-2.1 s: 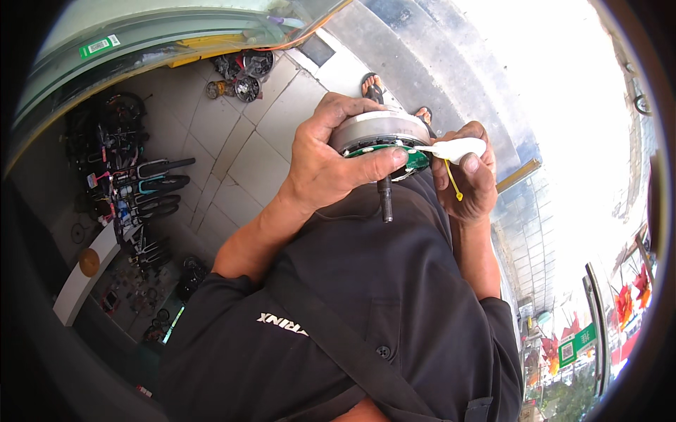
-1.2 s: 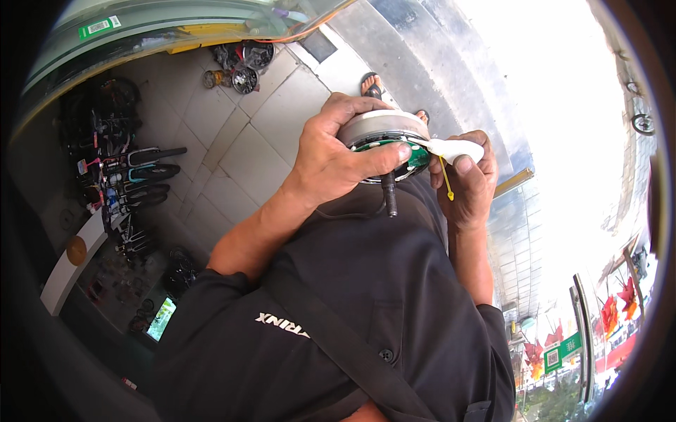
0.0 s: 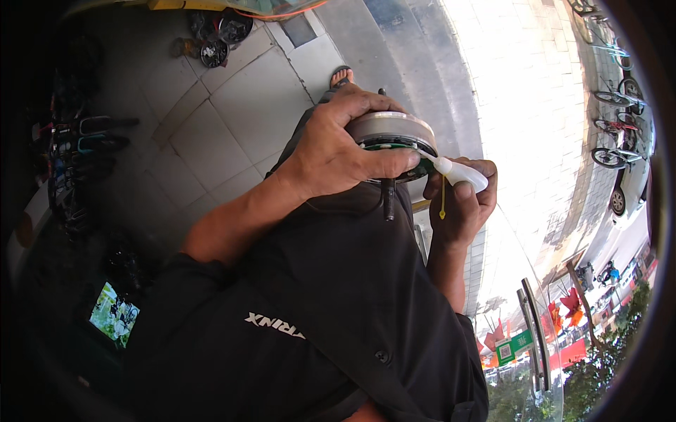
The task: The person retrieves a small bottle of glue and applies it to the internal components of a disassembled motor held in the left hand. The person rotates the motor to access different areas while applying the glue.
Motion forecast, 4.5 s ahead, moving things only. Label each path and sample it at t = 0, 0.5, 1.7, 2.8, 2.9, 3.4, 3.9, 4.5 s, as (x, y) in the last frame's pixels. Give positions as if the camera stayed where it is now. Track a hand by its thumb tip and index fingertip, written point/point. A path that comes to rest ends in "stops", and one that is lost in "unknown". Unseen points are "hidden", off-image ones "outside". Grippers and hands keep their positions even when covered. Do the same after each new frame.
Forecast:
left hand: (408, 162)/(401, 118) (405, 167)/(396, 117) (398, 171)/(392, 119) stops
right hand: (470, 187)/(463, 166) (464, 191)/(463, 167) (459, 192)/(459, 170) (458, 193)/(457, 171) (457, 193)/(457, 172) (460, 187)/(456, 169) (457, 193)/(460, 172) (457, 193)/(461, 173)

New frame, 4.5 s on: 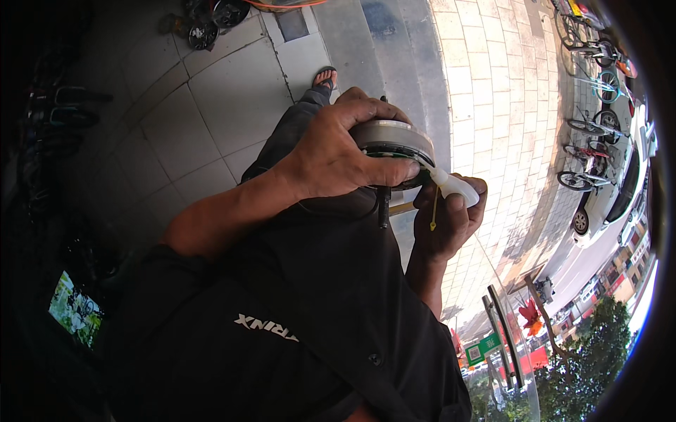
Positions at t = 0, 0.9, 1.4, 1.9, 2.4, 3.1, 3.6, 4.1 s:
small white glue bottle with yellow tethered cap: (453, 187) (453, 187) (453, 188) (453, 188) (453, 188) (488, 196) (487, 167) (484, 158)
right hand: (460, 200)/(458, 182) (459, 201)/(457, 182) (460, 200)/(457, 184) (462, 200)/(458, 183) (461, 199)/(457, 185) (501, 203)/(487, 183) (497, 176)/(483, 159) (496, 170)/(481, 156)

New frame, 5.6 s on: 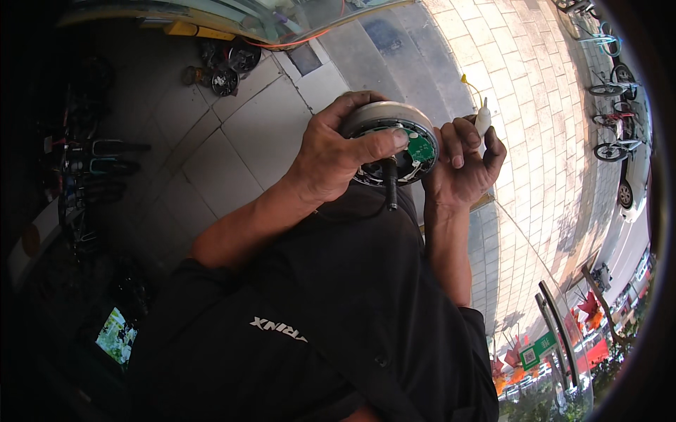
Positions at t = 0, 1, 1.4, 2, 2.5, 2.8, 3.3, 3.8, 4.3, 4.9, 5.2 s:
round metal hub motor with axle and green circuit board: (389, 143) (405, 117) (374, 91) (347, 151) (320, 157) (324, 167) (326, 162) (346, 119) (350, 87) (335, 67) (337, 64)
small white glue bottle with yellow tethered cap: hidden (514, 100) (519, 40) (516, 50) (509, 30) (556, 40) (555, 29) (534, 17) (502, 3) outside outside
left hand: (398, 139)/(392, 105) (408, 135)/(403, 77) (391, 128)/(349, 44) (361, 190)/(295, 97) (325, 197)/(258, 110) (293, 203)/(236, 92) (291, 198)/(231, 92) (355, 159)/(295, 76) (374, 126)/(318, 50) (365, 92)/(318, 31) (366, 91)/(320, 31)

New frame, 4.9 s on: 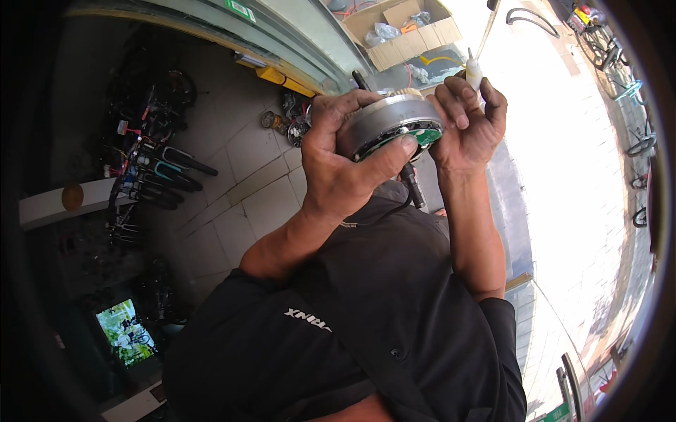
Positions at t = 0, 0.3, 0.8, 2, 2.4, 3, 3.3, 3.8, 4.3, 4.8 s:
right hand: (495, 85)/(471, 64) (492, 83)/(469, 64) (488, 82)/(467, 66) (482, 78)/(461, 63) (483, 80)/(461, 67) (484, 85)/(459, 71) (487, 86)/(466, 76) (489, 86)/(469, 79) (495, 85)/(477, 80) (496, 87)/(471, 72)

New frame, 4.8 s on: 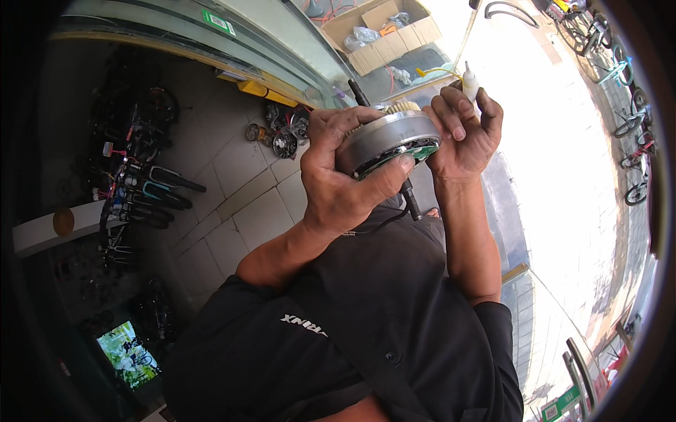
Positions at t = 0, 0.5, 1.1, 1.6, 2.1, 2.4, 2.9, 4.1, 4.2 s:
round metal hub motor with axle and green circuit board: (388, 141) (389, 147) (393, 158) (388, 160) (387, 160) (386, 158) (378, 152) (374, 147) (374, 147)
small white glue bottle with yellow tethered cap: (470, 84) (471, 89) (475, 94) (469, 93) (463, 89) (454, 86) (447, 86) (446, 91) (446, 91)
left hand: (404, 166)/(379, 118) (406, 169)/(385, 122) (409, 182)/(391, 138) (403, 184)/(386, 139) (402, 182)/(384, 138) (402, 176)/(382, 136) (395, 172)/(378, 128) (385, 166)/(370, 126) (385, 166)/(370, 126)
right hand: (489, 93)/(464, 80) (490, 98)/(469, 82) (493, 103)/(472, 88) (488, 105)/(463, 92) (479, 98)/(459, 84) (474, 96)/(451, 84) (466, 94)/(445, 84) (462, 100)/(444, 101) (462, 100)/(444, 100)

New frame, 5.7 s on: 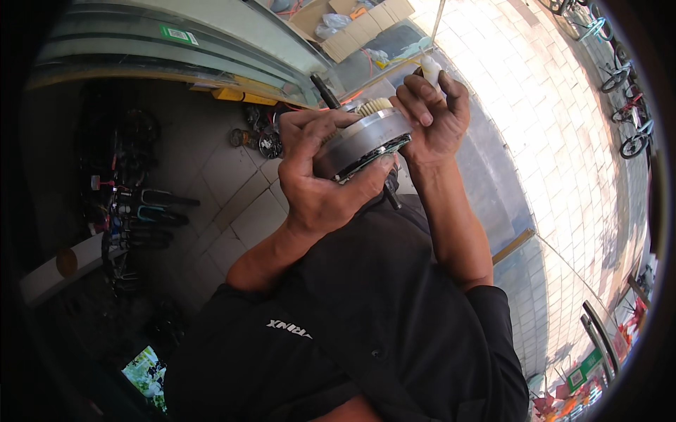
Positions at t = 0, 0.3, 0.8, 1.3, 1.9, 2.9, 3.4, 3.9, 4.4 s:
round metal hub motor with axle and green circuit board: (363, 141) (361, 144) (355, 141) (361, 136) (370, 126) (385, 118) (389, 122) (399, 112) (407, 127)
small white glue bottle with yellow tethered cap: (432, 72) (431, 74) (427, 75) (431, 74) (437, 67) (452, 62) (458, 65) (476, 54) (484, 58)
left hand: (384, 164)/(355, 117) (377, 163)/(353, 121) (373, 159)/(347, 118) (375, 151)/(349, 111) (384, 138)/(359, 100) (392, 132)/(362, 93) (394, 139)/(368, 97) (418, 140)/(383, 82) (411, 156)/(373, 103)
right hand: (454, 75)/(427, 68) (449, 75)/(427, 75) (445, 77)/(425, 84) (448, 75)/(431, 85) (453, 70)/(431, 64) (469, 64)/(450, 64) (475, 69)/(454, 63) (495, 60)/(469, 46) (507, 64)/(484, 60)

